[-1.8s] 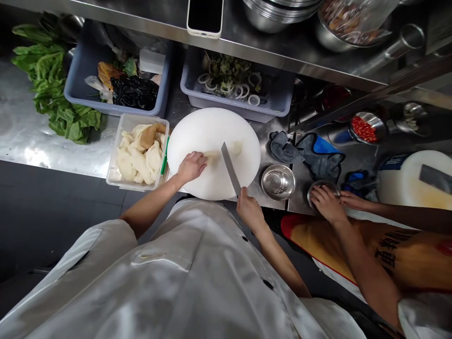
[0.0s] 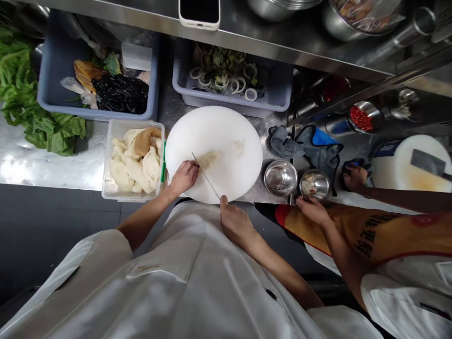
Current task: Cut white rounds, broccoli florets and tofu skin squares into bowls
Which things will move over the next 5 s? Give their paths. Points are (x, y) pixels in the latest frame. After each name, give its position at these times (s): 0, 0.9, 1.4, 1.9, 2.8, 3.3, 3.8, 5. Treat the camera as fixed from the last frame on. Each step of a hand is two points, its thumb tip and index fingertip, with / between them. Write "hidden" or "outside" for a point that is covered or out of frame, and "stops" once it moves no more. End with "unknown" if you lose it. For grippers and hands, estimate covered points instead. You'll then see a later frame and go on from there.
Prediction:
steel cleaver with black handle: (206, 176) (192, 181) (191, 169) (278, 185) (250, 153) (233, 133) stops
small tofu skin trimmings: (239, 147) (239, 147) (239, 147) (239, 147) (215, 149) (198, 151) (258, 179) hidden
left hand: (197, 172)/(200, 170) (187, 175)/(190, 174) (188, 176)/(190, 174) (201, 149)/(208, 143) unknown
right hand: (228, 212)/(221, 205) (217, 218)/(213, 212) (210, 195)/(210, 193) (262, 208)/(262, 212) (258, 180)/(256, 179) (242, 158)/(243, 153) (287, 191)/(288, 191) outside

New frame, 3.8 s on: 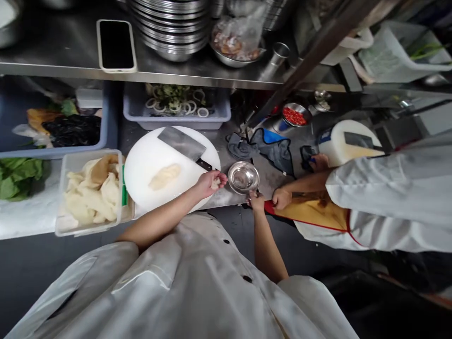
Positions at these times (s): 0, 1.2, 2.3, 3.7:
empty steel bowl: hidden outside (150, 146) (147, 144)
small tofu skin trimmings: (215, 183) hidden (236, 176) (236, 176)
left hand: (220, 173)/(223, 177) (133, 197)/(141, 200) (141, 159)/(143, 152) (177, 181)/(181, 171)
right hand: (250, 189)/(252, 189) outside (177, 156)/(177, 146) unknown

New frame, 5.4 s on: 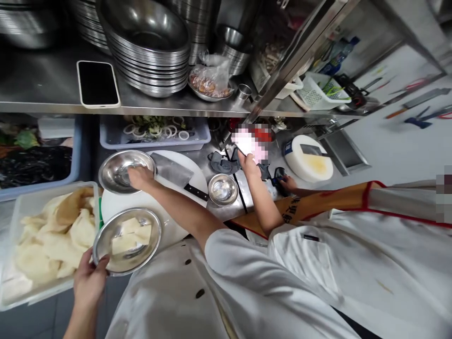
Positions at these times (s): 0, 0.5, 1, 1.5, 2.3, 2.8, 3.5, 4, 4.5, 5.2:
steel cleaver with black handle: (172, 170) (172, 170) (172, 170) (172, 170) (172, 170) (172, 170) (199, 214) (188, 224) (184, 224) (204, 210)
empty steel bowl: (126, 171) (126, 172) (149, 161) (179, 146) hidden hidden hidden hidden hidden hidden
steel bowl for tofu skin squares: (128, 240) (118, 238) (108, 236) (118, 211) (133, 177) (131, 173) stops
pale tofu skin piece: (131, 236) (121, 235) (112, 233) (123, 209) (136, 178) stops
pale tofu skin piece: hidden hidden hidden hidden hidden (73, 246) (169, 197) (166, 195) (164, 196) (171, 204)
right hand: (223, 167)/(225, 172) (208, 189)/(208, 188) unknown

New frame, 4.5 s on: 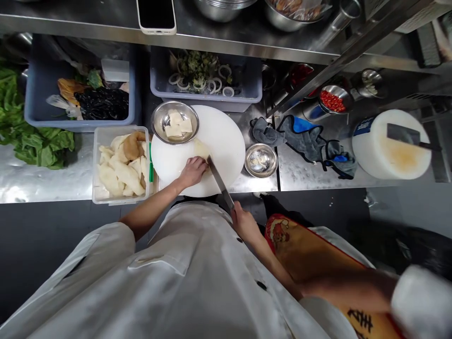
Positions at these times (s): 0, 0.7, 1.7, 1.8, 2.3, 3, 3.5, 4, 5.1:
steel cleaver with black handle: (220, 181) (242, 172) (231, 164) (230, 164) (224, 159) (219, 160) (213, 149) (230, 153) (234, 161)
pale tofu skin piece: (201, 153) (210, 159) (203, 171) (205, 171) (212, 168) (212, 170) (213, 170) (204, 159) (208, 173)
left hand: (204, 169)/(208, 169) (220, 148)/(217, 144) (205, 164)/(210, 159) (205, 164)/(209, 159) (210, 161)/(215, 159) (208, 163)/(212, 158) (210, 164)/(212, 158) (201, 180)/(210, 167) (212, 166)/(207, 164)
right hand: (234, 210)/(233, 210) (245, 198)/(248, 202) (240, 193)/(239, 190) (239, 193)/(239, 190) (236, 189)/(236, 187) (234, 189)/(234, 187) (229, 175)/(229, 174) (246, 177)/(246, 174) (243, 187)/(243, 184)

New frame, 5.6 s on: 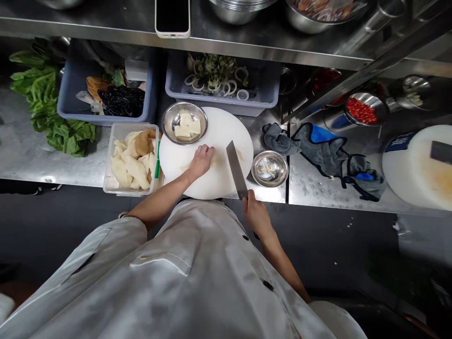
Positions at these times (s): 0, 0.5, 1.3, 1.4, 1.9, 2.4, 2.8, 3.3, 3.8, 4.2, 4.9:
steel cleaver with black handle: (236, 169) (223, 167) (261, 179) (254, 180) (264, 201) (236, 177) (226, 168) (218, 164) (213, 174) (211, 170) (203, 177)
pale tofu skin piece: (210, 160) (206, 162) (209, 159) (208, 160) (204, 163) (199, 166) (210, 164) (214, 159) (213, 161) stops
left hand: (206, 158)/(213, 155) (212, 162)/(216, 160) (224, 156)/(235, 145) (230, 153)/(238, 149) (259, 159)/(264, 153) (191, 175)/(194, 167) (212, 170)/(214, 165) (212, 171)/(217, 166) (203, 173)/(208, 170) (204, 173)/(208, 170) (195, 174)/(199, 174)
right hand: (244, 199)/(245, 195) (236, 201)/(234, 196) (261, 202)/(261, 204) (257, 204)/(257, 206) (262, 228)/(261, 232) (247, 209)/(246, 205) (241, 201)/(241, 196) (236, 197)/(234, 190) (234, 213)/(229, 207) (229, 203)/(226, 198) (224, 215)/(220, 210)

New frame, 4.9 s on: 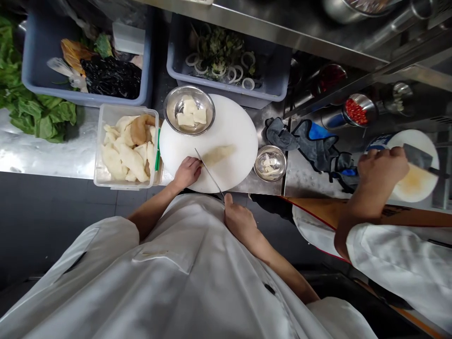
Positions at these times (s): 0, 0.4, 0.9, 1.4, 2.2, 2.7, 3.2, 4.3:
steel cleaver with black handle: (209, 170) (207, 166) (279, 198) (243, 174) (226, 165) (235, 161) (243, 156) (249, 174)
pale tofu skin piece: (216, 154) (217, 154) (221, 154) (209, 158) (191, 110) stops
pale tofu skin piece: hidden hidden hidden hidden hidden (128, 157) (135, 153) (212, 148)
left hand: (199, 167)/(203, 166) (200, 168)/(202, 167) (250, 171)/(253, 163) (218, 166)/(223, 153) (154, 114)/(156, 110) (141, 165)/(121, 161) (144, 158)/(132, 153) (210, 166)/(216, 163)
right hand: (232, 209)/(226, 204) (225, 195)/(224, 192) (266, 220)/(266, 225) (246, 197)/(247, 197) (234, 190)/(238, 190) unknown

